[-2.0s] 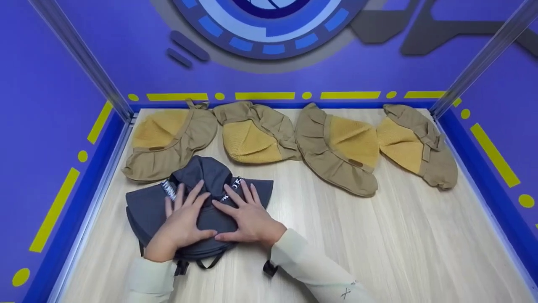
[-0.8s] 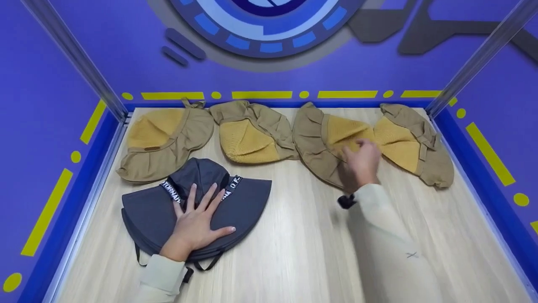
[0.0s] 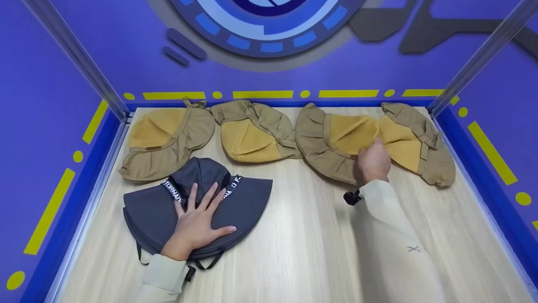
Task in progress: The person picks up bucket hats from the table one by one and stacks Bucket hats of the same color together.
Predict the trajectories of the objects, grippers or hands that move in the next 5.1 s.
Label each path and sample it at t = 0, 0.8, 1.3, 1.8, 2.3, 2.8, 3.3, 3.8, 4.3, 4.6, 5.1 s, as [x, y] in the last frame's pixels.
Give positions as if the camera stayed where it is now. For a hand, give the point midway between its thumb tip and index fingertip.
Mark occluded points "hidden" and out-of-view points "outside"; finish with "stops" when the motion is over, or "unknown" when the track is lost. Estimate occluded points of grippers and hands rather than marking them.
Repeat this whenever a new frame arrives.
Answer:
yellow and khaki bucket hat: [338, 146] [330, 144] [319, 175] [331, 173] [341, 186] [338, 200] stops
yellow and khaki bucket hat: [417, 145] [417, 145] [417, 145] [417, 145] [417, 145] [417, 145] [417, 145] [417, 145] [417, 145] [413, 139] [420, 134]
right hand: [369, 149] [370, 146] [362, 166] [371, 160] [369, 174] [361, 186] [358, 186] [376, 161] [401, 157] [402, 157] [434, 142]

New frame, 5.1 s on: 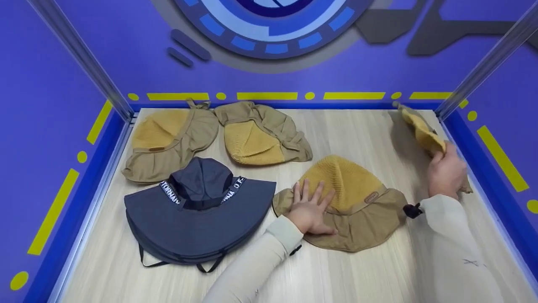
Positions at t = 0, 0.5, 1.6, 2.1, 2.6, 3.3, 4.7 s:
yellow and khaki bucket hat: [428, 140] [410, 140] [361, 174] [358, 182] [347, 201] [340, 203] [339, 203]
right hand: [442, 147] [446, 134] [393, 160] [388, 160] [377, 180] [371, 184] [325, 196]

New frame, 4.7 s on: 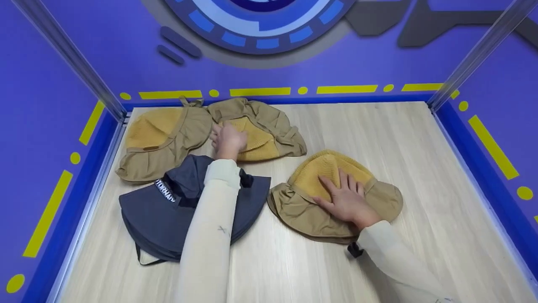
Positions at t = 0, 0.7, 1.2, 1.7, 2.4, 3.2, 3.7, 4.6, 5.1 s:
yellow and khaki bucket hat: [256, 130] [260, 129] [265, 130] [280, 124] [292, 140] [316, 139] [331, 150] [341, 162] [341, 191]
left hand: [241, 130] [237, 136] [247, 135] [258, 130] [279, 145] [293, 155] [285, 151] [296, 168] [300, 193]
right hand: [320, 190] [320, 189] [319, 189] [320, 189] [340, 164] [362, 144] [369, 145] [380, 141] [371, 171]

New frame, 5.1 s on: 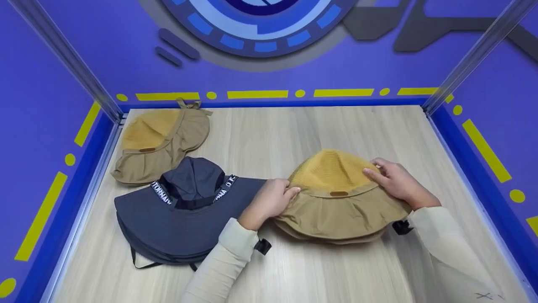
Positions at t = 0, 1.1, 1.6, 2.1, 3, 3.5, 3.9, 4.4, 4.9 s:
yellow and khaki bucket hat: [161, 143] [161, 143] [161, 143] [161, 143] [161, 143] [161, 143] [167, 140] [169, 140] [170, 126]
left hand: [297, 195] [299, 188] [288, 190] [238, 157] [138, 149] unknown
right hand: [368, 174] [326, 184] [317, 192] stops

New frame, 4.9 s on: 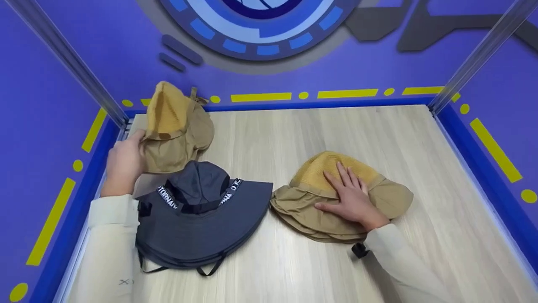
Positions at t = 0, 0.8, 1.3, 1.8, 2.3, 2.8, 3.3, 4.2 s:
yellow and khaki bucket hat: [175, 131] [197, 116] [256, 136] [297, 173] [329, 162] [348, 187] [344, 193] [341, 192]
left hand: [150, 141] [157, 137] [197, 153] [235, 169] [271, 167] [294, 189] [294, 198] [227, 204]

